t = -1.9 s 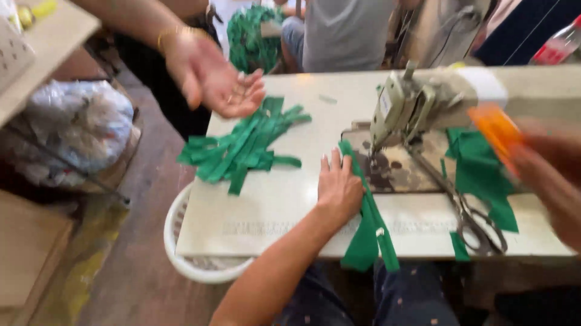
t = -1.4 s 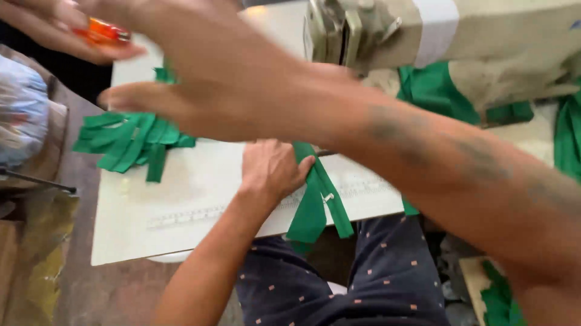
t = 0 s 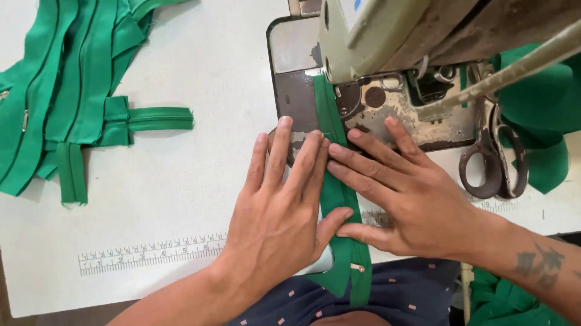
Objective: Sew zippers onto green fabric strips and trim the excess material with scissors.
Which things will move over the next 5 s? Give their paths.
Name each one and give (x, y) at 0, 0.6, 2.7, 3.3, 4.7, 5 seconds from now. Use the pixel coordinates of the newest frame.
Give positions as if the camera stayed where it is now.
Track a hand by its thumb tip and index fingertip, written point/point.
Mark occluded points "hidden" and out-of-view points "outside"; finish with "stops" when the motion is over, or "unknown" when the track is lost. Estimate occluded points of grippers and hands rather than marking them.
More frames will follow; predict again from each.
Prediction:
left hand: (354, 209)/(325, 139) (350, 182)/(327, 111) (345, 175)/(330, 123) (345, 170)/(330, 121) stops
right hand: (337, 236)/(326, 162) (338, 202)/(331, 136) (408, 101)/(382, 69) (339, 163)/(333, 116) (348, 159)/(337, 117) (343, 159)/(336, 118)

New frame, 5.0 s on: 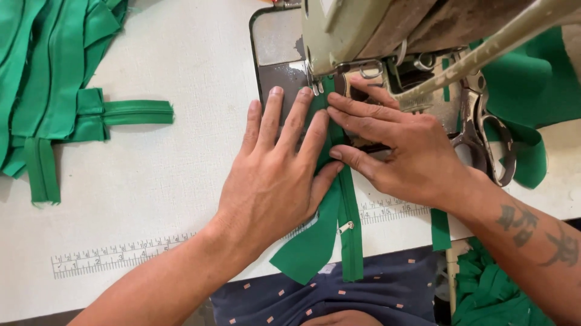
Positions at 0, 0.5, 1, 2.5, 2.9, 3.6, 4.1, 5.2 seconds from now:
green zipper with metal pull: (345, 178) (346, 173) (344, 173) (343, 170) (338, 167) (343, 174) (352, 170) (338, 189)
green fabric strip: (326, 192) (325, 185) (320, 181) (320, 178) (317, 173) (320, 174) (332, 171) (311, 178)
left hand: (343, 162)/(325, 111) (340, 155)/(325, 103) (338, 159)/(324, 107) (337, 151)/(321, 103) (334, 152)/(319, 101) (335, 156)/(320, 105) (347, 151)/(331, 99) (332, 269)/(305, 238)
right hand: (338, 153)/(331, 111) (337, 145)/(331, 100) (334, 149)/(328, 101) (514, 77)/(514, 52) (577, 114)/(576, 103) (398, 49)/(357, 44) (378, 68)/(366, 58) (426, 21)/(389, 47)

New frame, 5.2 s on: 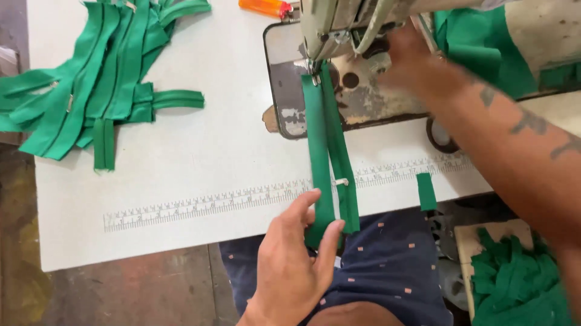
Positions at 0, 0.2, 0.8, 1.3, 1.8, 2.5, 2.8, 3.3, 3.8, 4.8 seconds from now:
orange lighter: (265, 5) hidden hidden hidden hidden hidden hidden (284, 14) hidden hidden
green zipper with metal pull: (339, 147) (339, 147) (345, 141) (341, 133) (338, 129) (337, 131) (336, 124) (343, 108) (344, 115) (372, 87)
green fabric strip: (319, 156) (327, 155) (334, 163) (327, 158) (326, 154) (329, 149) (325, 137) (336, 125) (330, 133) (345, 98)
left hand: (338, 222)/(314, 191) (359, 234)/(337, 210) (320, 181)/(310, 167) (330, 149)/(328, 124) (338, 151)/(327, 124) (339, 163)/(321, 116) (330, 156)/(312, 110) (292, 62)/(297, 32) (425, 292)/(395, 269) (368, 173)/(381, 164)
right hand: (410, 28)/(382, 54) (404, 57)/(396, 56) (358, 228)/(356, 228) (346, 234)/(343, 236) (345, 231)/(345, 244) (333, 182)/(326, 129) (332, 171)/(321, 124) (341, 162)/(331, 115) (434, 306)/(410, 280) (465, 292)/(468, 278)

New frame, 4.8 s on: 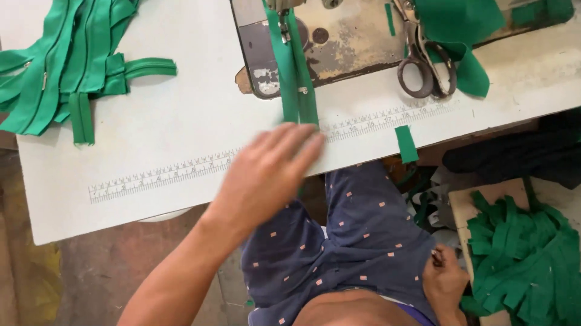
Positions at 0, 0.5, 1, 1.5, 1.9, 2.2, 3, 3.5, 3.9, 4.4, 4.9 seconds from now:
green zipper with metal pull: (302, 68) (304, 70) (294, 68) (296, 72) (305, 64) (319, 67) (319, 76) (320, 74) (321, 74) (319, 70) (317, 68)
green fabric strip: (289, 81) (283, 67) (274, 77) (277, 64) (297, 75) (310, 78) (309, 86) stops
left hand: (306, 150)/(315, 140) (299, 140)/(292, 134) (324, 163)/(308, 145) (289, 139)/(269, 114) (318, 133)/(311, 143) (339, 149)/(318, 149) (298, 135)/(299, 129) (319, 114)/(313, 88) (322, 115)/(313, 94) (327, 125)/(312, 90) (323, 125)/(303, 85)
right hand: (442, 263)/(445, 250) (451, 224)/(438, 202) (302, 100)/(311, 95) (329, 84)/(322, 64) (313, 105)/(308, 128) (324, 118)/(326, 130) (322, 138)/(333, 159) (316, 144)/(335, 167) (314, 150)/(338, 166) (323, 119)/(317, 77) (319, 126)/(314, 90)

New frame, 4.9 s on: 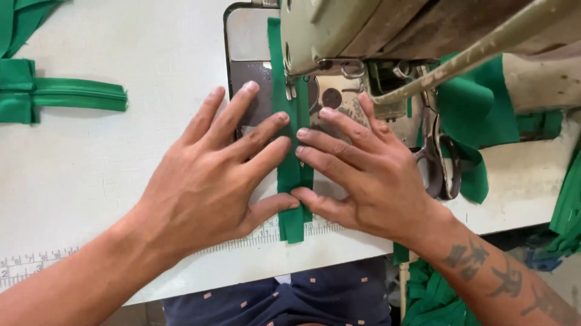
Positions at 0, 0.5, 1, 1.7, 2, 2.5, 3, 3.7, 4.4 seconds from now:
green zipper with metal pull: (303, 122) (294, 113) (288, 106) (288, 115) (287, 121) (284, 120) (278, 117) (272, 109) (272, 70)
green fabric strip: (286, 129) (278, 113) (276, 108) (274, 113) (273, 118) (270, 119) (266, 118) (262, 109) (263, 71)
left hand: (300, 202)/(283, 144) (292, 190)/(274, 131) (281, 173)/(269, 116) (271, 159)/(266, 114) (262, 165)/(261, 157) (275, 200)/(271, 172) (269, 203)/(265, 162) (250, 73)/(254, 59) (271, 38)/(249, 24)
right hand: (293, 194)/(296, 153) (292, 180)/(287, 140) (294, 220)/(298, 188) (278, 203)/(279, 215) (277, 200)/(283, 219) (277, 248)/(279, 207) (274, 262)/(274, 208) (262, 250)/(260, 207) (259, 206)/(265, 172)

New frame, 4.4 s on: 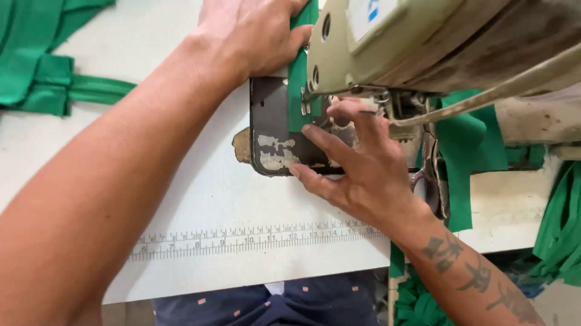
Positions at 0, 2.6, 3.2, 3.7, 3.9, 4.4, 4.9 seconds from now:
green zipper with metal pull: (311, 54) (113, 123) (186, 257) (217, 251) (216, 251) (227, 252) (298, 192)
green fabric strip: (299, 59) (123, 138) (196, 270) (225, 261) (224, 261) (233, 261) (286, 185)
large metal scissors: (429, 158) (429, 158) (448, 197) (347, 305) (350, 303) (413, 223) (425, 154)
left hand: (312, 28)/(293, 16) (126, 145)/(101, 128) (239, 240)/(247, 227) (260, 237)/(254, 229) (261, 239)/(255, 228) (277, 251)/(286, 230) (315, 270)/(324, 262)
right hand: (296, 165)/(307, 133) (482, 222)/(506, 197) (452, 236)/(455, 199) outside/(364, 309) outside/(363, 301) (412, 280)/(414, 237) (304, 134)/(333, 115)

